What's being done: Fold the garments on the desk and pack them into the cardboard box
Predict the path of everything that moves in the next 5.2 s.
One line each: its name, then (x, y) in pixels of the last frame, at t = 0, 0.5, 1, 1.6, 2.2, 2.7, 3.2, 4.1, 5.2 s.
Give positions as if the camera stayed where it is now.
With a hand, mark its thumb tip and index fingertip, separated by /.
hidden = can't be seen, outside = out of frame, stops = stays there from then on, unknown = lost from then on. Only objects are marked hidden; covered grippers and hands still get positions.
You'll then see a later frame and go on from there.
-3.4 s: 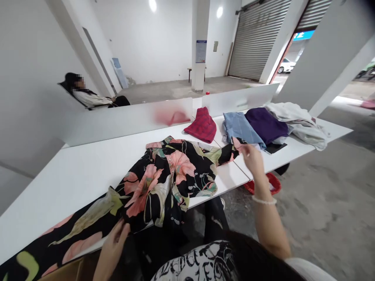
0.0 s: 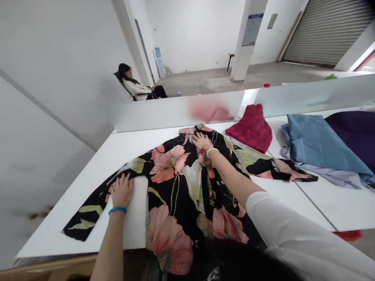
black floral shirt: (193, 187) (195, 189) (193, 185) (192, 183) (191, 182) (205, 192) (203, 188) stops
left hand: (132, 180)/(129, 174) (131, 168)/(129, 163) (132, 164)/(127, 163) (131, 167)/(126, 164) (134, 166)/(127, 162) (181, 179)/(184, 174) (209, 203)/(213, 194) (195, 204)/(197, 208) (207, 233)/(207, 224)
right hand: (192, 141)/(193, 136) (193, 140)/(193, 135) (193, 139)/(193, 134) (195, 138)/(194, 137) (267, 215)/(259, 208) (281, 238)/(273, 226) (289, 249)/(277, 246) (294, 252)/(292, 243) (296, 177)/(295, 177)

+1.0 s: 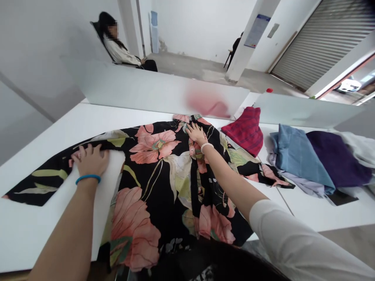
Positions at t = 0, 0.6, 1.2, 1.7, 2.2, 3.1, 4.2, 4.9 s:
black floral shirt: (180, 180) (179, 177) (183, 178) (201, 193) (198, 188) (195, 188) (195, 187) (199, 184)
left hand: (108, 147)/(100, 144) (106, 150)/(98, 145) (110, 150)/(101, 143) (173, 175)/(176, 169) (199, 203)/(204, 193) (186, 204)/(187, 209) (196, 237)/(197, 227) (215, 225)/(216, 206)
right hand: (187, 129)/(187, 124) (191, 129)/(189, 128) (256, 219)/(248, 212) (268, 244)/(261, 231) (271, 253)/(258, 248) (272, 253)/(269, 244) (279, 183)/(277, 183) unknown

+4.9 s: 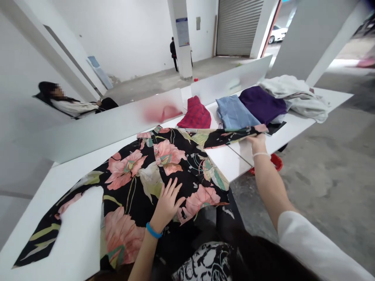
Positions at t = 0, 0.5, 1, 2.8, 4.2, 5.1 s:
black floral shirt: (161, 178) (158, 182) (158, 185) (161, 188) (163, 187) (166, 186)
left hand: (183, 199)/(183, 186) (178, 196)/(174, 182) (179, 198)/(174, 184) (131, 175)/(126, 174) (100, 159)/(93, 153) (131, 179)/(126, 172)

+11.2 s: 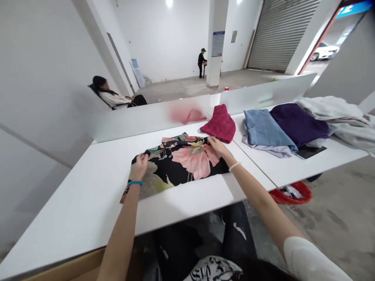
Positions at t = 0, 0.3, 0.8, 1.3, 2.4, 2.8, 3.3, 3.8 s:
black floral shirt: (179, 165) (176, 163) (177, 167) (180, 174) (177, 175) (177, 174) (179, 173) (176, 175)
left hand: (146, 154)/(143, 153) (152, 168)/(147, 164) (153, 179)/(145, 171) (184, 188)/(182, 175) (163, 162)/(154, 158) (157, 161)/(148, 159) (190, 165)/(188, 160) (231, 176)/(232, 173)
right hand: (209, 137)/(206, 139) (205, 152)/(206, 147) (211, 157)/(212, 150) (188, 187)/(183, 177) (200, 150)/(198, 147) (209, 144)/(205, 141) (276, 187)/(264, 189) (252, 192)/(244, 188)

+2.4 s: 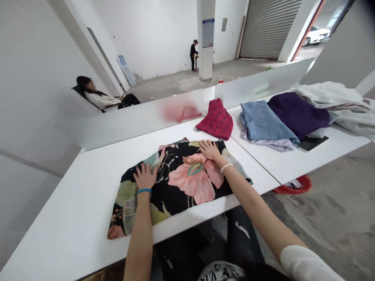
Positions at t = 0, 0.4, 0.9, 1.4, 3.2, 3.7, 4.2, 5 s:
black floral shirt: (175, 180) (175, 179) (176, 180) (172, 182) (151, 190) (150, 190) (143, 193) (148, 203)
left hand: (158, 167)/(149, 163) (151, 167)/(141, 165) (187, 170)/(184, 163) (232, 178)/(232, 173) (122, 196)/(122, 196) (126, 185)/(123, 191) (109, 195)/(107, 197) (173, 162)/(167, 153)
right hand: (197, 151)/(195, 147) (206, 143)/(202, 140) (281, 187)/(268, 189) (256, 194)/(247, 189) (169, 204)/(168, 189) (186, 206)/(172, 192) (181, 212)/(165, 208) (182, 224)/(172, 216)

